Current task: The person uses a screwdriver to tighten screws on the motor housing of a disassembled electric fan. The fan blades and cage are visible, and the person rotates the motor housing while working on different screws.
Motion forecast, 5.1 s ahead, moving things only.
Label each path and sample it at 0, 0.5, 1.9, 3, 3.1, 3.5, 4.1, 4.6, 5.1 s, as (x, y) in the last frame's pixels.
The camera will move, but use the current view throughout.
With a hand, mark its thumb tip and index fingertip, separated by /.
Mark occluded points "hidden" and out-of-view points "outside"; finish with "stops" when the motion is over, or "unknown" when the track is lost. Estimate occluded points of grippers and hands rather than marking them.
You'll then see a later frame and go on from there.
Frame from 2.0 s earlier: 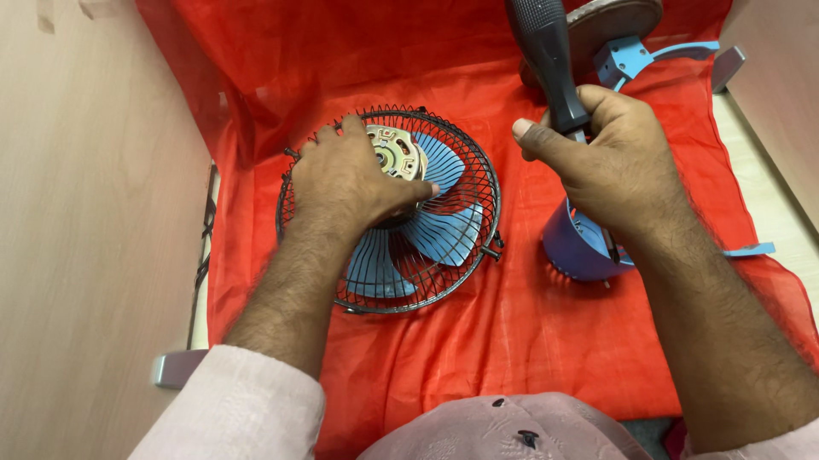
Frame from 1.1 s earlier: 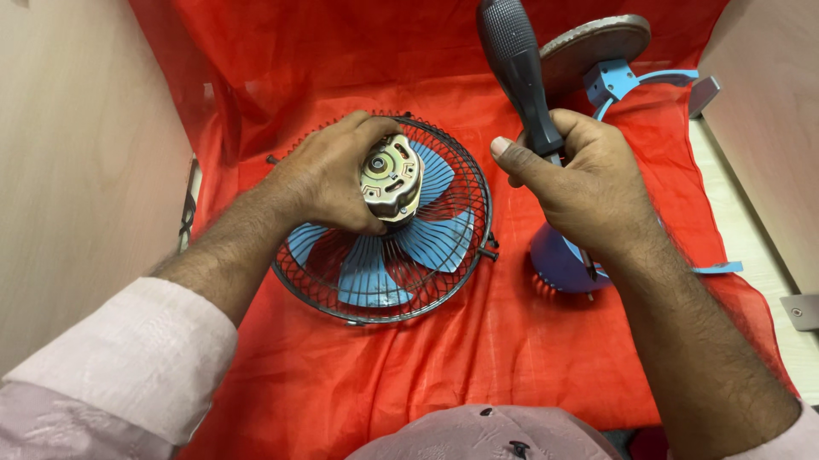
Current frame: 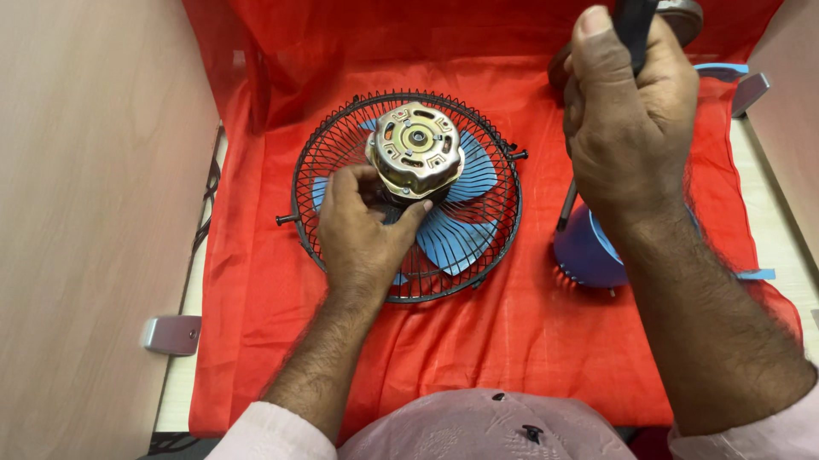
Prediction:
black-handled screwdriver: (627, 54) (482, 95) (453, 108) (441, 108) (439, 106) (398, 111) (403, 105) (415, 102) (417, 100)
left hand: (426, 206)/(374, 176) (407, 207)/(386, 196) (404, 207)/(388, 200) (405, 214)/(393, 203) (403, 212)/(392, 201) (396, 211)/(387, 198) (414, 221)/(383, 207) (394, 214)/(377, 205) (391, 215)/(375, 210)
right hand: (598, 21)/(586, 71) (426, 98)/(460, 67) (408, 153)/(433, 114) (425, 153)/(430, 96) (418, 151)/(415, 99) (384, 156)/(389, 138) (391, 152)/(389, 137) (386, 151)/(405, 139) (394, 157)/(390, 107)

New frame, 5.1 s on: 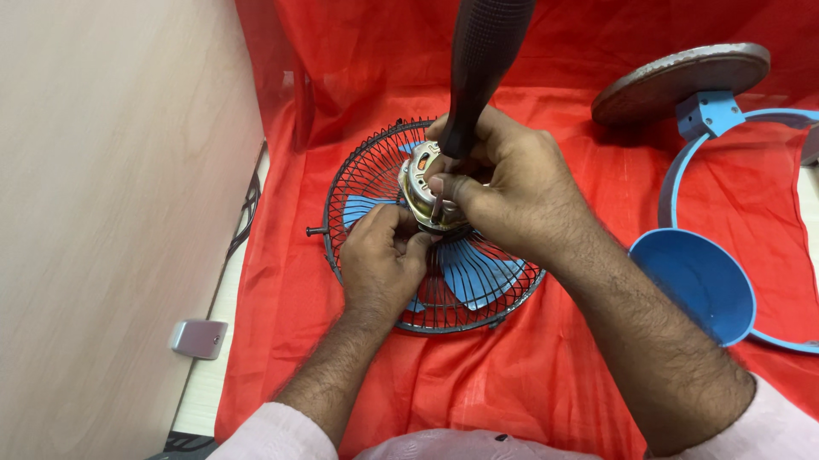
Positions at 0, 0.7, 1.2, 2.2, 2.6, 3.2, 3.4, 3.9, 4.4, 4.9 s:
right hand: (433, 183)/(432, 135) (426, 184)/(437, 140) (433, 186)/(427, 114) (438, 193)/(438, 141) (417, 175)/(439, 150) (425, 178)/(442, 156) (437, 188)/(443, 151) (432, 182)/(453, 156) (437, 187)/(437, 135) (442, 198)/(432, 128)

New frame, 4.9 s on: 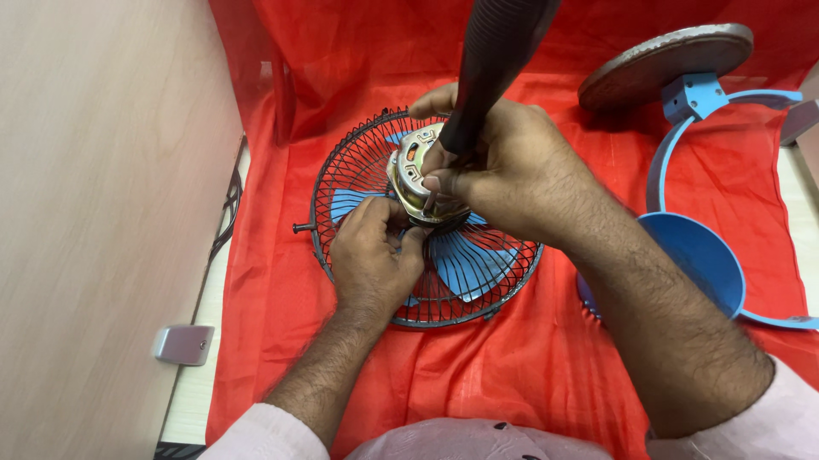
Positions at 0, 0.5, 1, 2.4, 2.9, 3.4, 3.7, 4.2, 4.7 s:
right hand: (433, 187)/(421, 116) (430, 184)/(432, 120) (420, 177)/(433, 145) (425, 184)/(421, 119) (432, 186)/(427, 119) (434, 185)/(430, 127) (421, 169)/(430, 135) (435, 170)/(428, 108) (431, 171)/(433, 114)

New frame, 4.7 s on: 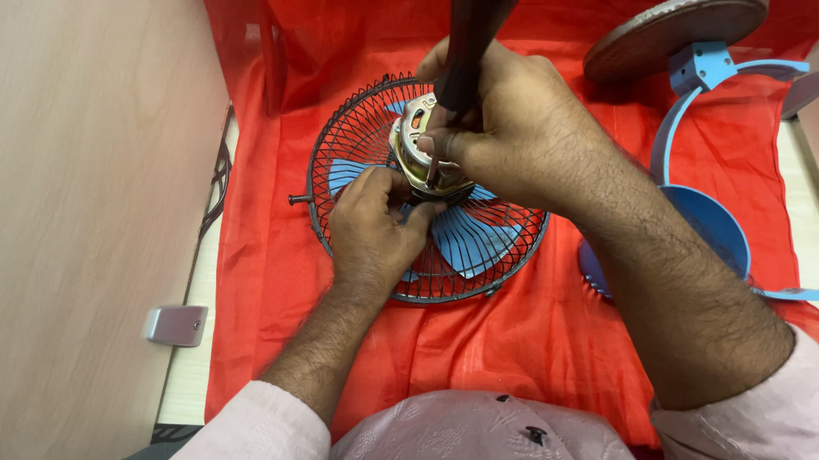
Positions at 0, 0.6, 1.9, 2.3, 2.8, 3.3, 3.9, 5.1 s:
black-handled screwdriver: (458, 84) (453, 80) (448, 82) (525, 23) (526, 38) (566, 29) (810, 109) (715, 81)
small silver screw: hidden hidden hidden (437, 170) (437, 170) (463, 171) hidden hidden
left hand: (433, 204)/(403, 194) (416, 204)/(404, 191) (417, 203)/(407, 191) (425, 202)/(406, 187) (446, 197)/(407, 178) (469, 175)/(465, 168) (662, 220)/(663, 173) (450, 202)/(427, 75)
right hand: (432, 138)/(435, 76) (421, 133)/(431, 86) (423, 137)/(430, 73) (482, 83)/(499, 27) (473, 88)/(492, 31) (506, 75)/(529, 53) (749, 127)/(764, 127) (632, 107)/(665, 94)

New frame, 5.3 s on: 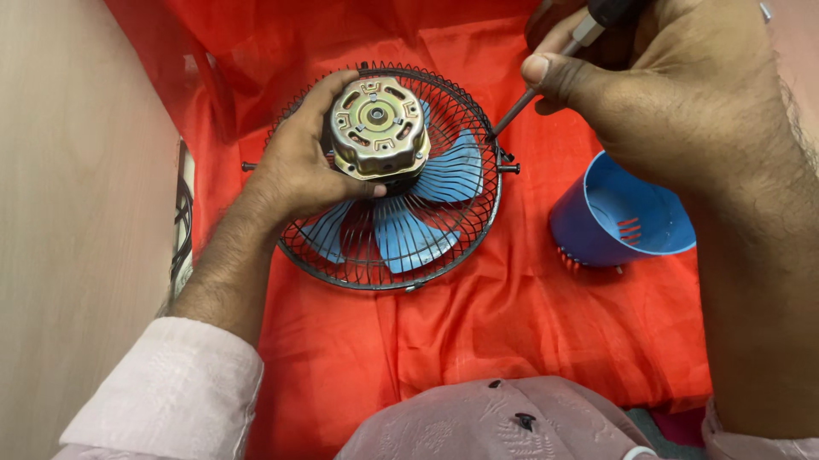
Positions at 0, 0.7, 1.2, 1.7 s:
black-handled screwdriver: (599, 18) (567, 38) (562, 41) (557, 40)
left hand: (385, 197)/(357, 74) (403, 182)/(373, 171) (387, 158)/(409, 184) (390, 140)/(409, 148)
right hand: (531, 60)/(556, 39) (518, 60)/(534, 45) (511, 66)/(528, 53) (506, 68)/(525, 46)

